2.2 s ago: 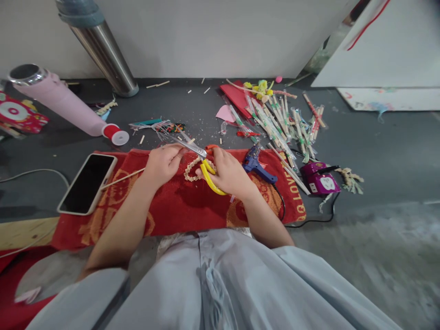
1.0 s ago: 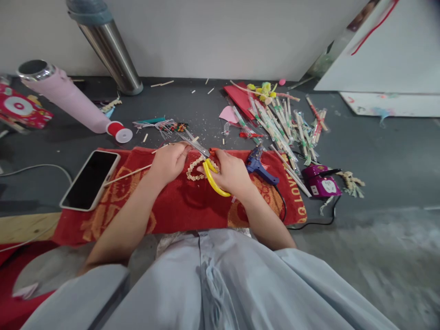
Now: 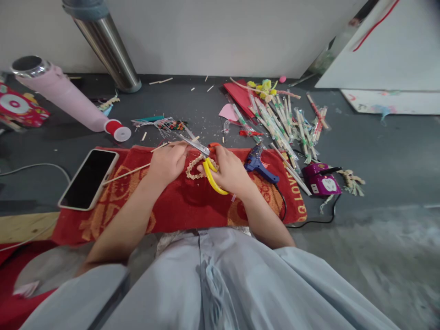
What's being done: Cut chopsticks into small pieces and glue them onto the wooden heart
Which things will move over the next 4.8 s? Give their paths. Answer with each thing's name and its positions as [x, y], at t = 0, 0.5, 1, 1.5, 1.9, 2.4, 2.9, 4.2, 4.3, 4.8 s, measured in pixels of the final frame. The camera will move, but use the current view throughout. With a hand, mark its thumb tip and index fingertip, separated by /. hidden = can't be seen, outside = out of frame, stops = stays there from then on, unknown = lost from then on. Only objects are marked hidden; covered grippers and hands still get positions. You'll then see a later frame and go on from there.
short wooden chopstick piece: [193, 139] [194, 140] [192, 147] [180, 135] [179, 129] [191, 136] stops
left hand: [185, 149]/[188, 150] [188, 149]/[191, 149] [189, 150]/[191, 152] [178, 141]/[184, 136] [177, 138]/[182, 138] [186, 146]/[189, 149] [188, 148]/[189, 155] [193, 145]/[182, 163] [194, 145]/[182, 163] [189, 145]/[191, 153]
right hand: [194, 165]/[209, 159] [195, 166]/[212, 162] [196, 164]/[211, 168] [199, 161]/[215, 163] [200, 162]/[216, 159] [196, 165]/[212, 160] [197, 165]/[210, 164] [195, 166]/[211, 163] [196, 166]/[211, 163] [197, 162]/[212, 152]

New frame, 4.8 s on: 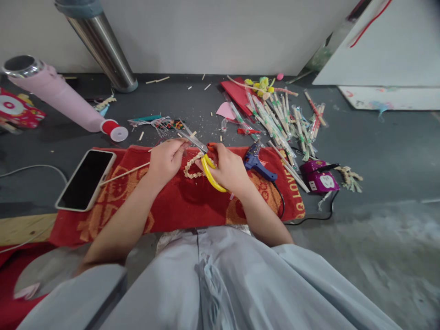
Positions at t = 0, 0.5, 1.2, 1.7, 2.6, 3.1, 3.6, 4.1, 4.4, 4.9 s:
left hand: [186, 144]/[188, 152] [183, 147]/[187, 154] [181, 150]/[187, 148] [182, 149]/[188, 149] [186, 150]/[180, 164] [186, 149]/[181, 161] [187, 148]/[190, 148] [188, 149]/[187, 161] [189, 148]/[188, 162] [188, 149]/[187, 157]
right hand: [194, 161]/[210, 151] [192, 164]/[207, 150] [194, 162]/[209, 156] [194, 163]/[209, 156] [194, 164]/[209, 157] [196, 164]/[213, 161] [195, 163]/[209, 157] [193, 168]/[207, 153] [192, 168]/[207, 155] [193, 165]/[209, 159]

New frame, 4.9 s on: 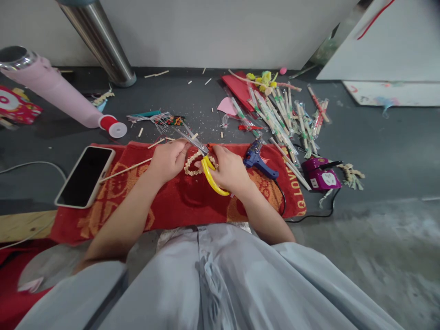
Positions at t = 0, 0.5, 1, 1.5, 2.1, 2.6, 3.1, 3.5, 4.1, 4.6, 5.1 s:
yellow-handled scissors: [205, 155] [204, 154] [205, 154] [204, 155] [205, 155] [204, 154] [204, 154] [204, 155] [207, 151] [208, 150] [206, 141]
short wooden chopstick piece: [193, 138] [192, 137] [191, 139] [191, 138] [192, 138] [191, 138] [189, 142] [189, 142] [195, 135] [196, 136] [196, 126]
left hand: [188, 146]/[187, 154] [188, 145]/[185, 154] [193, 145]/[188, 160] [192, 142]/[182, 162] [190, 144]/[183, 156] [189, 145]/[183, 156] [193, 145]/[191, 159] [194, 147]/[192, 160] [190, 144]/[190, 145] [187, 147]/[192, 144] [187, 136]/[188, 143]
right hand: [194, 162]/[209, 156] [193, 163]/[207, 157] [191, 166]/[205, 153] [193, 162]/[209, 156] [195, 162]/[210, 160] [194, 163]/[210, 162] [192, 165]/[205, 152] [191, 167]/[204, 154] [196, 156]/[211, 156] [195, 158]/[210, 148] [194, 146]/[210, 148]

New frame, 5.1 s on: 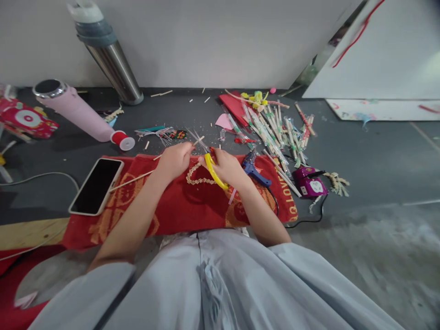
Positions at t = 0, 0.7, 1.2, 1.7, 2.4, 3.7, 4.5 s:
yellow-handled scissors: [207, 154] [204, 138] [206, 136] [208, 137] [207, 138] stops
short wooden chopstick piece: [197, 141] [196, 128] [186, 124] [190, 125] [198, 122] [198, 126] [200, 126]
left hand: [190, 149]/[191, 155] [193, 134]/[194, 141] [183, 128]/[186, 135] [187, 129]/[190, 134] [197, 125]/[200, 132] [195, 130]/[194, 137] [196, 129]/[194, 140]
right hand: [197, 158]/[210, 159] [196, 137]/[208, 150] [198, 137]/[211, 153] [200, 139]/[212, 153] [199, 141]/[209, 150] [197, 143]/[211, 150] [197, 144]/[212, 140]

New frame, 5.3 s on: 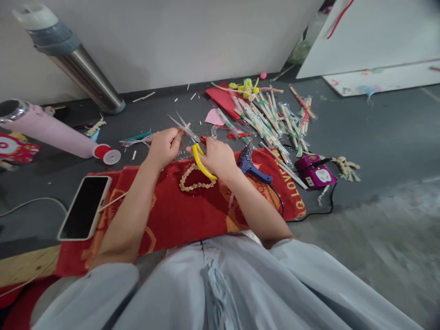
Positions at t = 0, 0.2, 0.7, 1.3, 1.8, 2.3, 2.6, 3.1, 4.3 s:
right hand: [186, 147]/[205, 148] [186, 148]/[204, 146] [184, 150]/[201, 140] [185, 148]/[203, 147] [186, 147]/[202, 144] [188, 146]/[201, 142] [186, 147]/[201, 142] [187, 147]/[204, 147] [185, 150]/[201, 149]

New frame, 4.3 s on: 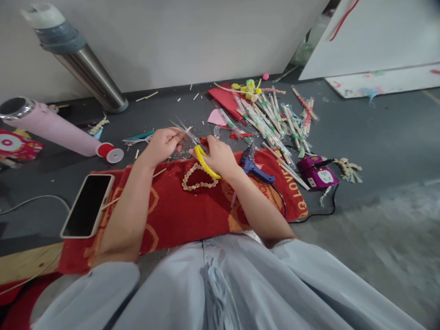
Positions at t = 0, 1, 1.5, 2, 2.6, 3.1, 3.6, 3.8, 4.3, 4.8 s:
short wooden chopstick piece: [187, 130] [181, 132] [168, 130] [169, 121] [186, 130] [186, 129] [188, 131] [188, 132] [189, 128] [191, 129]
left hand: [184, 132]/[185, 146] [180, 133]/[183, 140] [174, 130]/[175, 128] [168, 128]/[176, 131] [185, 135]/[188, 142] [184, 137]/[186, 143] [185, 139]/[187, 147] [185, 139]/[186, 147] [187, 133]/[189, 137] [189, 132]/[191, 140]

